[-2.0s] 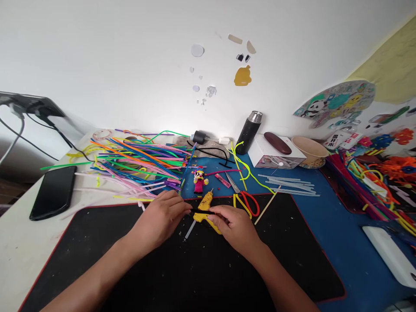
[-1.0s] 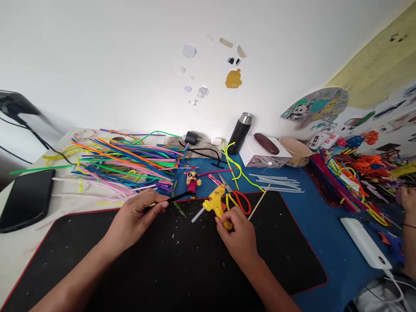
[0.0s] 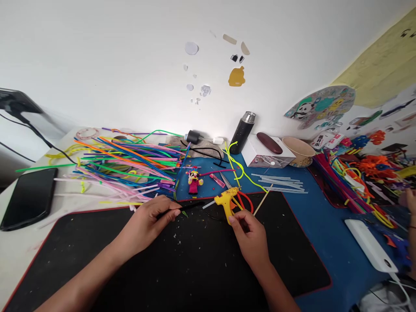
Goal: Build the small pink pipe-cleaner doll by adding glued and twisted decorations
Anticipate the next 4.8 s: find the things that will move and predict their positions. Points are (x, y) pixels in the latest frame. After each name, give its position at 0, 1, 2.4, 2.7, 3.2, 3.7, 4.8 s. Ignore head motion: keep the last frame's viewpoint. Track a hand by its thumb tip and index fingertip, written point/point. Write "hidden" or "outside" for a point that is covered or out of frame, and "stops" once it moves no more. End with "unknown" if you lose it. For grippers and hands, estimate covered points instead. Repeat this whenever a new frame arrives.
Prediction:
black pipe cleaner: (193, 205) (194, 212) (190, 220) (190, 221) (190, 218) (188, 217) (190, 199)
left hand: (179, 210)/(179, 216) (183, 220)/(187, 211) (181, 220)/(177, 232) (182, 220)/(177, 232) (186, 180)/(183, 179) (196, 181)/(191, 175) (186, 180)/(183, 163)
right hand: (231, 216)/(232, 226) (213, 202)/(206, 208) (200, 221)/(195, 224) (200, 220)/(199, 229) (204, 219)/(202, 227) (202, 218)/(200, 227) (203, 200)/(203, 210)

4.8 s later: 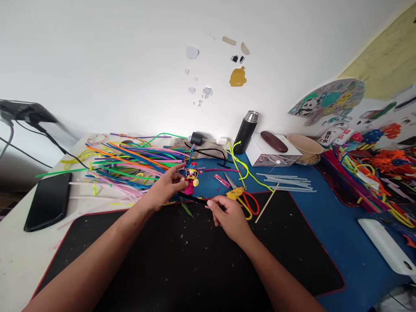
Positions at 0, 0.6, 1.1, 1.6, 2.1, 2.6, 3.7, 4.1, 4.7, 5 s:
black pipe cleaner: (195, 199) (198, 198) (200, 203) (198, 200) (197, 200) (196, 201) (197, 203) (197, 204) (194, 210) (193, 211)
pink pipe-cleaner doll: (191, 180) (197, 189) (197, 194) (197, 193) (198, 194) (198, 195) (199, 198) (201, 200) (198, 203) (198, 205)
left hand: (191, 181)/(187, 165) (198, 191)/(197, 172) (198, 202)/(197, 181) (196, 196)/(194, 185) (193, 198)/(190, 194) (192, 198)/(192, 193) (194, 203)/(194, 193) (194, 202)/(194, 195) (193, 205)/(192, 198) (193, 207)/(193, 200)
right hand: (207, 201)/(208, 210) (205, 195)/(206, 204) (204, 197)/(206, 207) (204, 197)/(205, 206) (204, 197)/(205, 206) (204, 199)/(204, 208) (207, 201)/(207, 210) (207, 203)/(208, 213) (203, 209)/(204, 215) (202, 212)/(206, 212)

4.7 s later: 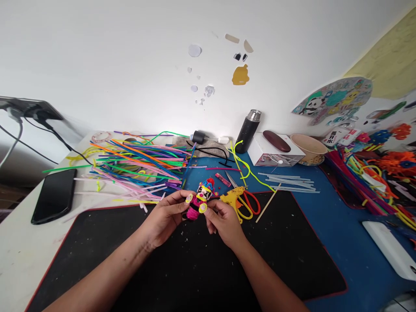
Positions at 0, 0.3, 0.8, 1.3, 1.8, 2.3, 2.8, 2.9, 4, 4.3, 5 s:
black pipe cleaner: (194, 207) (193, 209) (191, 217) (190, 217) (191, 217) (192, 218) (193, 218) (192, 217) (194, 210) hidden hidden
pink pipe-cleaner doll: (198, 201) (198, 203) (198, 211) (197, 212) (197, 209) (196, 213) (192, 206) (190, 205) (188, 199) (194, 203) (191, 204)
left hand: (193, 202)/(193, 196) (193, 204)/(193, 197) (192, 210)/(196, 197) (190, 209)/(189, 208) (187, 222)/(190, 207) (192, 226)/(191, 209) (188, 217)/(188, 206) (186, 214)/(185, 203) (188, 207)/(185, 199) (191, 213)/(187, 202) (187, 218)/(188, 210)
right hand: (203, 207)/(204, 213) (202, 210)/(206, 210) (198, 221)/(204, 214) (198, 221)/(203, 217) (195, 218)/(201, 215) (187, 225)/(197, 219) (190, 220)/(195, 222) (192, 219)/(193, 219) (190, 214)/(191, 209) (191, 213)/(194, 213) (191, 216)/(195, 216)

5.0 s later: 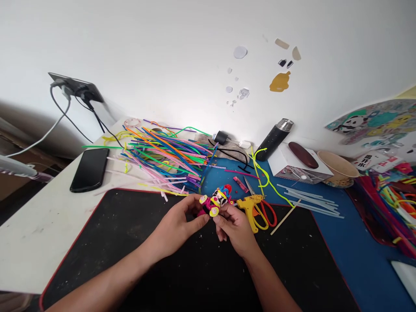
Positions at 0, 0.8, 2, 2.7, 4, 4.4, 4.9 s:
left hand: (212, 215)/(210, 208) (212, 212)/(211, 205) (212, 210)/(203, 203) (210, 209)/(208, 203) (213, 213)/(211, 208) (211, 212)/(211, 209) (210, 208)/(209, 213)

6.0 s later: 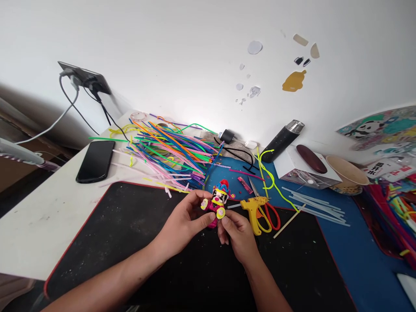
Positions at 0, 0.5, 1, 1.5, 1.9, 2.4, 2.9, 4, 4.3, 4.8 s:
black pipe cleaner: hidden hidden hidden hidden hidden hidden (219, 215) (223, 228) stops
pink pipe-cleaner doll: (216, 205) (216, 207) (216, 205) (214, 205) (217, 207) (217, 206) (219, 208) (221, 219) stops
left hand: (219, 214)/(213, 199) (217, 219)/(212, 203) (217, 215)/(212, 201) (214, 216)/(209, 201) (217, 218)/(211, 203) (218, 219)/(212, 204) (211, 210)/(213, 205) (219, 228)/(222, 216) (223, 237)/(224, 217) (224, 230)/(226, 217)
right hand: (222, 215)/(214, 216) (221, 213)/(219, 217) (220, 211)/(218, 215) (220, 211)/(216, 208) (220, 212)/(216, 214) (220, 211)/(220, 217) (224, 211)/(220, 214) (226, 222)/(220, 220) stops

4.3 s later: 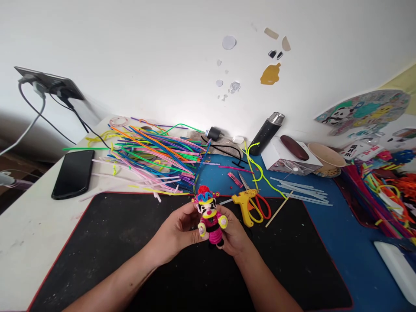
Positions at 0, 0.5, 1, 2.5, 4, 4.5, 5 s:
black pipe cleaner: (213, 228) (213, 227) (211, 223) (201, 214) (195, 215) (210, 195) (228, 181)
pink pipe-cleaner doll: (211, 218) (211, 219) (210, 214) (197, 208) (191, 206) (209, 185) (228, 177)
left hand: (213, 235)/(213, 214) (212, 228)/(215, 214) (209, 227)/(211, 218) (201, 217)/(203, 211) (199, 215)/(198, 207) (218, 199)/(214, 189) (217, 191)/(217, 182)
right hand: (215, 218)/(209, 218) (214, 219)/(210, 219) (216, 217)/(208, 217) (207, 208)/(207, 215) (200, 209)/(198, 214) (218, 188)/(217, 192) (235, 180)/(231, 178)

